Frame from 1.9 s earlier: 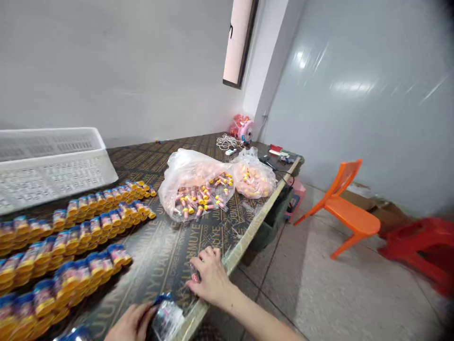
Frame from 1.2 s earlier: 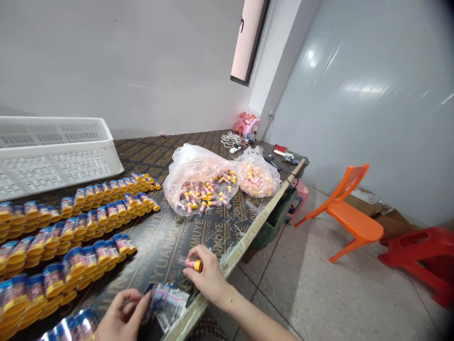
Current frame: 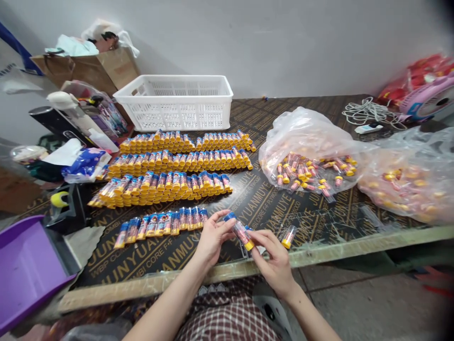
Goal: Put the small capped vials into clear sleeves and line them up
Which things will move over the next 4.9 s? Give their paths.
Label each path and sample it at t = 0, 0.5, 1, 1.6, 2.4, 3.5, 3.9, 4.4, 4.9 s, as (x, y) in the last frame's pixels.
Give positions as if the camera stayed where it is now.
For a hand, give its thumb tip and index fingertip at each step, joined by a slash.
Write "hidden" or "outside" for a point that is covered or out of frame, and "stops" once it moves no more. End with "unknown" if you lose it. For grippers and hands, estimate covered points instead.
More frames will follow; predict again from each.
pink vial with yellow cap: (245, 238) (247, 250) (220, 221) (216, 221) (212, 220) stops
clear sleeve with blue band: (235, 225) (245, 242) (223, 218) (218, 218) (212, 217) stops
pink vial with yellow cap: (289, 238) (289, 238) (289, 238) (289, 234) (274, 227) (257, 230) (248, 234) (251, 249) (248, 248)
clear sleeve with blue band: hidden hidden hidden (248, 235) (246, 234) (235, 218) (239, 225) (249, 241) (245, 240)
left hand: (238, 221)/(232, 214) (250, 239)/(247, 237) (232, 222)/(227, 221) (245, 233)/(240, 233) (245, 231)/(243, 234) (229, 211)/(228, 218) (234, 213)/(234, 219) (254, 240)/(251, 239) (253, 239)/(249, 239)
right hand: (256, 246)/(247, 233) (254, 261)/(251, 223) (255, 250)/(262, 213) (281, 235)/(287, 218) (276, 232)/(275, 229) (265, 245)/(263, 234) (261, 249)/(254, 240) (257, 261)/(254, 223) (253, 261)/(255, 221)

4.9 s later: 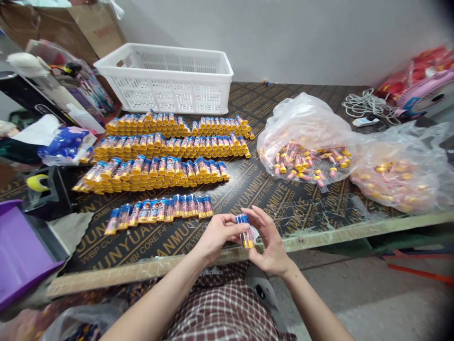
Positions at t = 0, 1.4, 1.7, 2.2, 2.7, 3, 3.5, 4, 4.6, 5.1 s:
pink vial with yellow cap: (245, 235) (216, 207) stops
clear sleeve with blue band: (243, 227) (216, 204) stops
handful of yellow-capped vials: (286, 164) (286, 164) (286, 164) (298, 153) (291, 174) (295, 201) (295, 221) stops
pink vial with yellow cap: hidden hidden hidden hidden hidden hidden hidden (274, 191) (247, 209) (236, 217)
clear sleeve with blue band: hidden hidden hidden hidden hidden hidden (251, 221) (233, 200) (221, 197) (224, 200)
left hand: (252, 227)/(248, 226) (174, 221)/(174, 207) (231, 219)/(235, 215) (243, 223)/(242, 224) (247, 222)/(243, 221) (245, 220)/(243, 223) (242, 220)/(245, 225) (235, 202)/(227, 198) (217, 189)/(215, 194) (231, 199)/(224, 194)
right hand: (251, 248)/(255, 209) (215, 209)/(212, 201) (271, 173)/(269, 169) (269, 153)/(280, 145) (273, 173)/(277, 164) (282, 194)/(281, 183) (281, 176)/(285, 167) (276, 192)/(272, 181) (255, 222)/(254, 209) (248, 225)/(240, 212)

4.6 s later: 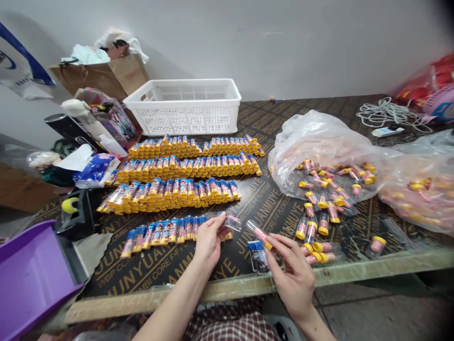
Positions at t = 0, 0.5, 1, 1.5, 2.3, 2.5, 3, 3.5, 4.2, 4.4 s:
pink vial with yellow cap: (260, 235) (248, 244) (252, 258) (250, 237) (236, 226) stops
clear sleeve with blue band: (232, 223) (235, 227) (250, 249) (248, 231) (235, 220) stops
pink vial with yellow cap: hidden hidden hidden (301, 229) (301, 229) (302, 231) (282, 227) (265, 234) (245, 249) (251, 250)
clear sleeve with blue band: hidden hidden hidden hidden hidden (262, 247) (246, 227) (240, 222) (244, 237) (248, 241)
left hand: (227, 213)/(225, 217) (242, 226)/(235, 218) (257, 247)/(256, 246) (241, 232)/(246, 246) (255, 247)/(257, 247) (254, 248)/(257, 252) (248, 229)/(236, 220) (234, 217)/(232, 221) (245, 225)/(239, 227) (251, 232)/(246, 233)
right hand: (269, 252)/(267, 238) (261, 254)/(253, 240) (259, 271)/(254, 231) (255, 247)/(251, 213) (289, 228)/(296, 220) (296, 229)/(296, 223) (287, 240)/(284, 229) (274, 250)/(270, 236) (258, 264)/(252, 243) (261, 261)/(256, 232)

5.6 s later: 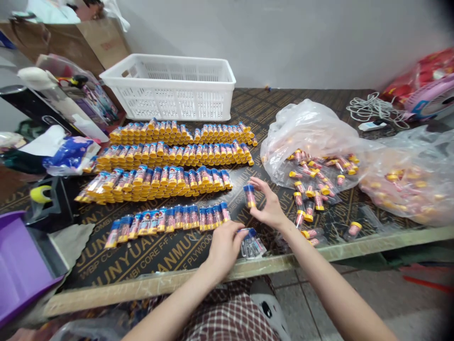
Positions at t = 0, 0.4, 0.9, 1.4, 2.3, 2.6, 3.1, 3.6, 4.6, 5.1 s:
pink vial with yellow cap: (250, 199) (235, 181) stops
clear sleeve with blue band: (249, 193) (233, 177) stops
pink vial with yellow cap: (299, 200) (299, 200) (306, 195) (289, 219) (250, 232) (250, 231) (248, 242) (254, 246) (241, 179) (241, 180)
clear sleeve with blue band: hidden hidden (251, 234) (240, 222) (231, 213) (229, 214) (242, 229) (249, 237) (240, 175) (239, 176)
left hand: (248, 229)/(248, 229) (244, 237)/(244, 237) (243, 236)/(245, 240) (241, 226)/(229, 217) (226, 207)/(226, 212) (225, 207)/(222, 213) (250, 228)/(248, 228) (258, 238)/(255, 240) (242, 236)/(244, 238) (243, 234)/(245, 240)
right hand: (251, 208)/(249, 180) (234, 187)/(228, 165) (295, 196)/(298, 188) (282, 222)/(280, 214) (258, 246)/(251, 233) (259, 248)/(250, 232) (257, 246)/(260, 217) (257, 256)/(258, 217) (242, 186)/(233, 165) (298, 186)/(299, 178)

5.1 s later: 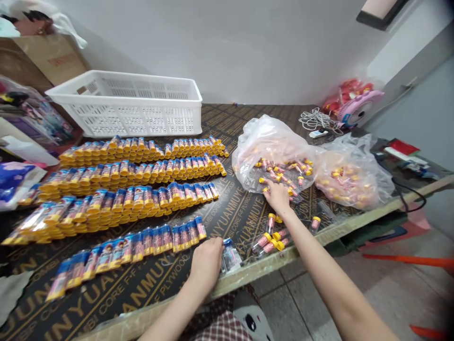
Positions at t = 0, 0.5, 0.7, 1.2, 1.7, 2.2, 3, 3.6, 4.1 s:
pink vial with yellow cap: (268, 191) (251, 221) (242, 230) (235, 235) (220, 242) (223, 257) (226, 227) (221, 190) (220, 190)
clear sleeve with blue band: (227, 245) (223, 237) (215, 230) (209, 229) (210, 232) (221, 248) (224, 220) (219, 187) (219, 186)
left hand: (220, 247)/(222, 253) (220, 241)/(211, 239) (215, 232)/(208, 226) (203, 223)/(201, 230) (202, 223)/(202, 226) (225, 244)/(224, 245) (218, 232)/(224, 236) (220, 247)/(222, 250) (228, 247)/(225, 251)
right hand: (267, 191)/(266, 184) (255, 224)/(252, 217) (250, 239)/(248, 231) (244, 248)/(241, 237) (235, 253)/(225, 245) (232, 266)/(224, 228) (231, 234)/(226, 202) (225, 196)/(215, 177) (277, 195)/(277, 190)

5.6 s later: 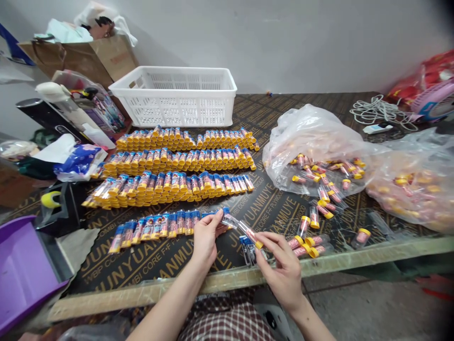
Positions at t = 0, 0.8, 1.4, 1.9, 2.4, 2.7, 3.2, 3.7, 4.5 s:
pink vial with yellow cap: (251, 235) (248, 256) (252, 218) (235, 218) stops
clear sleeve with blue band: (233, 221) (246, 248) (251, 212) (233, 212) stops
pink vial with yellow cap: (304, 226) (304, 226) (304, 226) (304, 226) (300, 218) (296, 218) (271, 226) (262, 232) (253, 253)
clear sleeve with blue band: hidden hidden hidden hidden (249, 241) (249, 241) (241, 223) (235, 219) (250, 244)
left hand: (224, 211)/(224, 218) (254, 245)/(252, 245) (248, 244)/(249, 242) (245, 243)/(245, 248) (241, 242)/(247, 239) (240, 244)/(245, 248) (243, 229)/(233, 217) (229, 212)/(227, 218) (255, 239)/(253, 240)
right hand: (260, 251)/(254, 235) (258, 268)/(252, 228) (256, 228)/(250, 198) (251, 224)/(244, 196) (296, 218)/(296, 206) (292, 217)/(291, 202) (282, 238)/(275, 229) (273, 248)/(267, 234) (260, 263)/(255, 223)

